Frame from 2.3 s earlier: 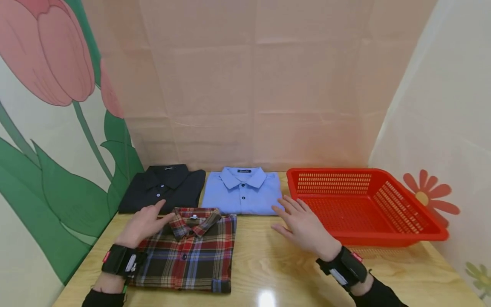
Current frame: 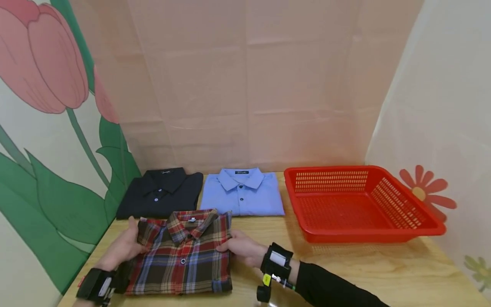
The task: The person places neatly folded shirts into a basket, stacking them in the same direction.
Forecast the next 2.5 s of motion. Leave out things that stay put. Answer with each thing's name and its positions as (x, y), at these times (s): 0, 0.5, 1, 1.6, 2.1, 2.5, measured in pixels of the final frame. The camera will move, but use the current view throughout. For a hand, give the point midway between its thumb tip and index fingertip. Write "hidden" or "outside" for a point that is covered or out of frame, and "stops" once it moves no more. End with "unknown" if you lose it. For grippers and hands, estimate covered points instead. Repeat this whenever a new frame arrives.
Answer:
red and brown plaid shirt: (183, 253) (190, 241) (209, 219) (236, 204) (252, 196) (262, 189)
left hand: (154, 233) (161, 225) (177, 204) (204, 191) (222, 180) (234, 171)
right hand: (228, 244) (237, 229) (255, 204) (281, 187) (294, 181) (308, 178)

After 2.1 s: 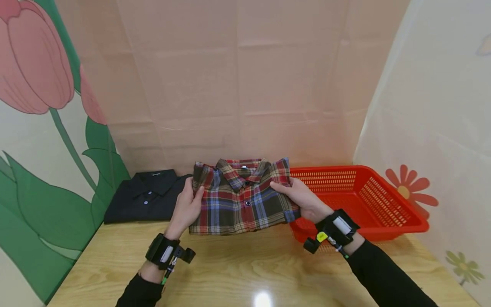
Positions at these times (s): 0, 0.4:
red and brown plaid shirt: (244, 197) (253, 190)
left hand: (213, 181) (225, 172)
right hand: (285, 182) (298, 179)

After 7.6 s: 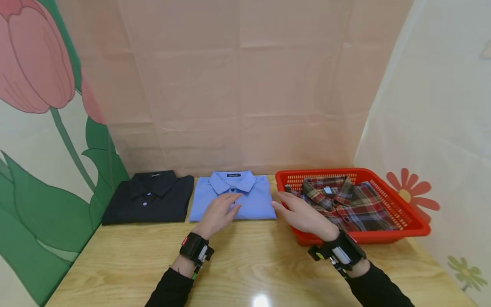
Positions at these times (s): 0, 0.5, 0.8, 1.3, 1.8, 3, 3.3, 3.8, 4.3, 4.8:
light blue polo shirt: (234, 197) (234, 197) (234, 197) (234, 197) (232, 201) (229, 211) stops
left hand: (255, 200) (242, 198) (229, 201) (218, 204) (214, 201) (213, 205) (213, 206) (208, 205) (211, 206) (213, 198)
right hand: (285, 198) (267, 205) (267, 208) (274, 204) (272, 208) (266, 214) (263, 214) (272, 209) (266, 205) (263, 199)

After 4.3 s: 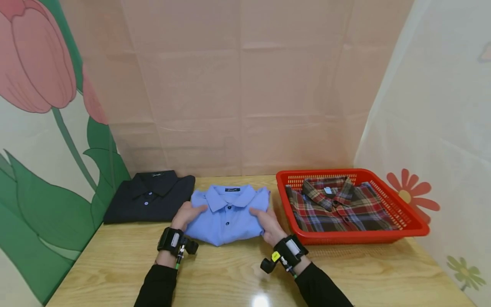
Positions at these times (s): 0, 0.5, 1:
light blue polo shirt: (228, 216) (227, 212) (235, 202)
left hand: (212, 205) (214, 197) (219, 185)
right hand: (266, 205) (263, 198) (278, 188)

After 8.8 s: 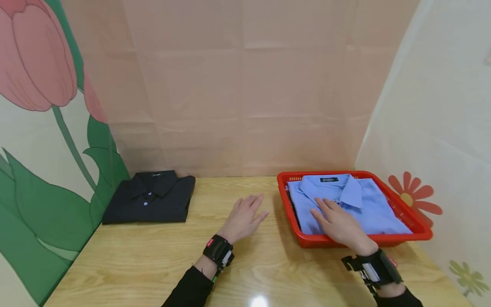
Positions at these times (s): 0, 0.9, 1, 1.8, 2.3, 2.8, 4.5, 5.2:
black polo shirt: (149, 199) (149, 199) (149, 199) (149, 199) (149, 199) (149, 199) (163, 208) (167, 208)
left hand: (279, 203) (243, 201) (238, 203) (195, 203) (190, 205) (159, 207) (138, 218) (150, 210)
right hand: (324, 206) (279, 213) (273, 214) (238, 218) (213, 218) (196, 224) (209, 211) (207, 211)

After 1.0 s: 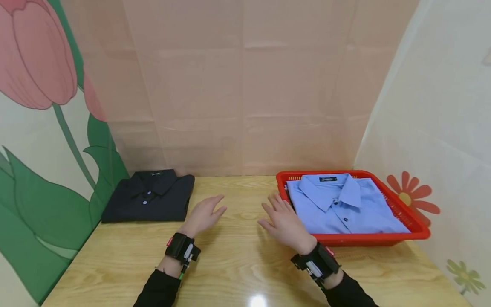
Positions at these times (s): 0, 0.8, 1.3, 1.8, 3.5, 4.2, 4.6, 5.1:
black polo shirt: (148, 197) (148, 197) (148, 197) (148, 197) (162, 207) (167, 207) (170, 205) (184, 194)
left hand: (238, 202) (194, 202) (189, 204) (158, 206) (137, 216) (150, 209) (158, 202) (171, 189)
right hand: (272, 213) (237, 217) (212, 217) (195, 223) (208, 210) (206, 210) (209, 204) (221, 194)

